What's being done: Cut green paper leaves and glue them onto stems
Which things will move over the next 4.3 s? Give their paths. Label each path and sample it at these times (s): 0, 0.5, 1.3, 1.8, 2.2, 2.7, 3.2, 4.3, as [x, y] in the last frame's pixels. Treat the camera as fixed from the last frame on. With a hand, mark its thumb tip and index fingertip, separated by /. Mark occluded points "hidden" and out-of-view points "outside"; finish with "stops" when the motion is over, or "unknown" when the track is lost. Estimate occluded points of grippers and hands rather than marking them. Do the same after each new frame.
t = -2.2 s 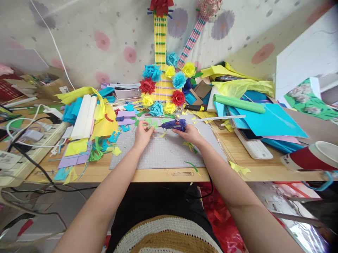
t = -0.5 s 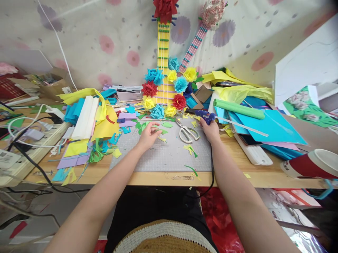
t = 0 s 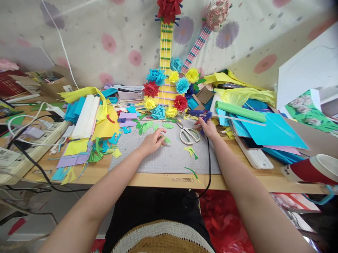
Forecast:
blue hot glue gun: [203, 115] [206, 120] [205, 123] stops
green paper leaf with stem: [166, 140] [155, 135] [143, 129] [144, 129] [150, 130] [151, 131] stops
left hand: [165, 139]/[167, 133] [160, 133]/[158, 127] [146, 124]/[143, 123] [145, 125]/[143, 124] [152, 131]/[149, 127] [153, 132]/[150, 128] [153, 132]/[150, 128] [154, 132]/[152, 129]
right hand: [199, 117]/[198, 121] [201, 123]/[203, 127] [164, 138]/[163, 138] [160, 138]/[158, 138] [167, 134]/[164, 134] [165, 135]/[163, 136] stops

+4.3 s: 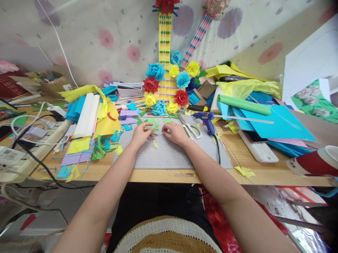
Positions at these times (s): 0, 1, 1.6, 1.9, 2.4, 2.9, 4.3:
left hand: [155, 128]/[153, 125] [155, 126]/[154, 125] [153, 121]/[154, 123] [156, 125]/[153, 122] [158, 126]/[157, 125] [159, 127]/[159, 129] [178, 140]/[179, 142]
right hand: [164, 132]/[163, 133] [163, 130]/[162, 132] [161, 130]/[160, 131] [162, 130]/[161, 131] [159, 129]/[160, 130] [158, 132]/[159, 131] [210, 133]/[210, 136]

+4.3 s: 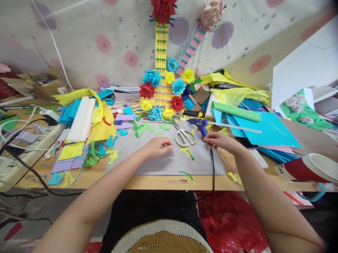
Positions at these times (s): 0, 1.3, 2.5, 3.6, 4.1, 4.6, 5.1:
white-handled scissors: [183, 134] [183, 134] [183, 134] [183, 134] [183, 134] [181, 133] [178, 128]
thin wire stem: hidden hidden [214, 130] [162, 142] [153, 138] [153, 134] [153, 135]
left hand: [172, 147]/[174, 149] [139, 138]/[138, 145] [127, 126]/[129, 123] [144, 131]/[148, 127] [156, 131]/[155, 136] [155, 131]/[154, 133] [153, 133]/[152, 134]
right hand: [204, 140]/[204, 142] [216, 143]/[220, 145] [215, 132]/[211, 130] [165, 144]/[158, 140] [154, 143]/[147, 141] [181, 137]/[188, 133] [178, 133]/[181, 131]

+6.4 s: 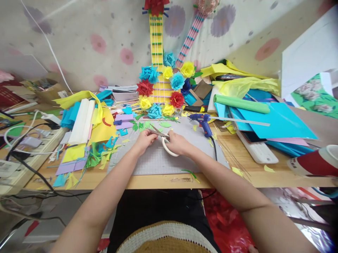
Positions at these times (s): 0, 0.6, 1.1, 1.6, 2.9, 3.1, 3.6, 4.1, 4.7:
white-handled scissors: [165, 138] [185, 138] [187, 138] [185, 139] [182, 140] [182, 140] [177, 143] stops
thin wire stem: [157, 136] [173, 135] [174, 136] [174, 137] [163, 138] [167, 138] stops
left hand: [158, 136]/[158, 136] [174, 136]/[174, 135] [174, 137]/[175, 135] [175, 137]/[175, 137] [162, 137]/[161, 137] [167, 136]/[167, 137] [168, 140]/[169, 140] stops
right hand: [163, 143]/[167, 139] [181, 144]/[184, 145] [181, 145]/[184, 144] [183, 146]/[187, 146] unknown

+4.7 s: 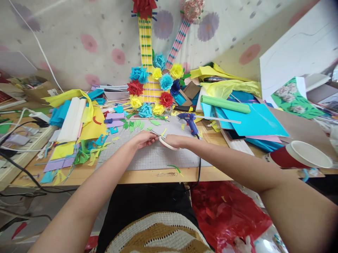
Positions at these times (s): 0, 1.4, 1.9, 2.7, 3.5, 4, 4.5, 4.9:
blue hot glue gun: [189, 118] [189, 118] [189, 119] [187, 118] [187, 118] [187, 118] [189, 118] [173, 118]
white-handled scissors: [162, 139] [167, 131] [167, 134] stops
thin wire stem: [157, 136] [143, 127] [144, 128] hidden hidden hidden hidden hidden
left hand: [158, 138]/[158, 138] [145, 130]/[145, 123] [144, 130]/[146, 125] [146, 134]/[148, 126] [147, 129]/[148, 130] [146, 128]/[144, 129] [144, 128]/[142, 126] [145, 129]/[144, 129]
right hand: [159, 144]/[164, 149] [182, 128]/[185, 131] [185, 126]/[196, 125] [158, 124]/[155, 121] [151, 131]/[151, 127] [181, 126]/[178, 127] [183, 123]/[188, 123] [168, 124]/[170, 124]

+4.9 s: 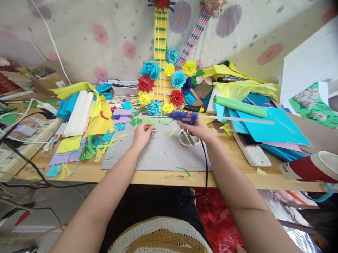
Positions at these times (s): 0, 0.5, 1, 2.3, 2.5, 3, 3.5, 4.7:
blue hot glue gun: [186, 117] [174, 125] [172, 126] [187, 119] [202, 116] [200, 119] stops
right hand: [179, 124]/[180, 123] [168, 130]/[168, 129] [167, 131]/[167, 128] [179, 123]/[181, 123] [193, 119]/[196, 122] [196, 127]/[206, 125] [174, 124]/[172, 124] [164, 123]/[166, 124]

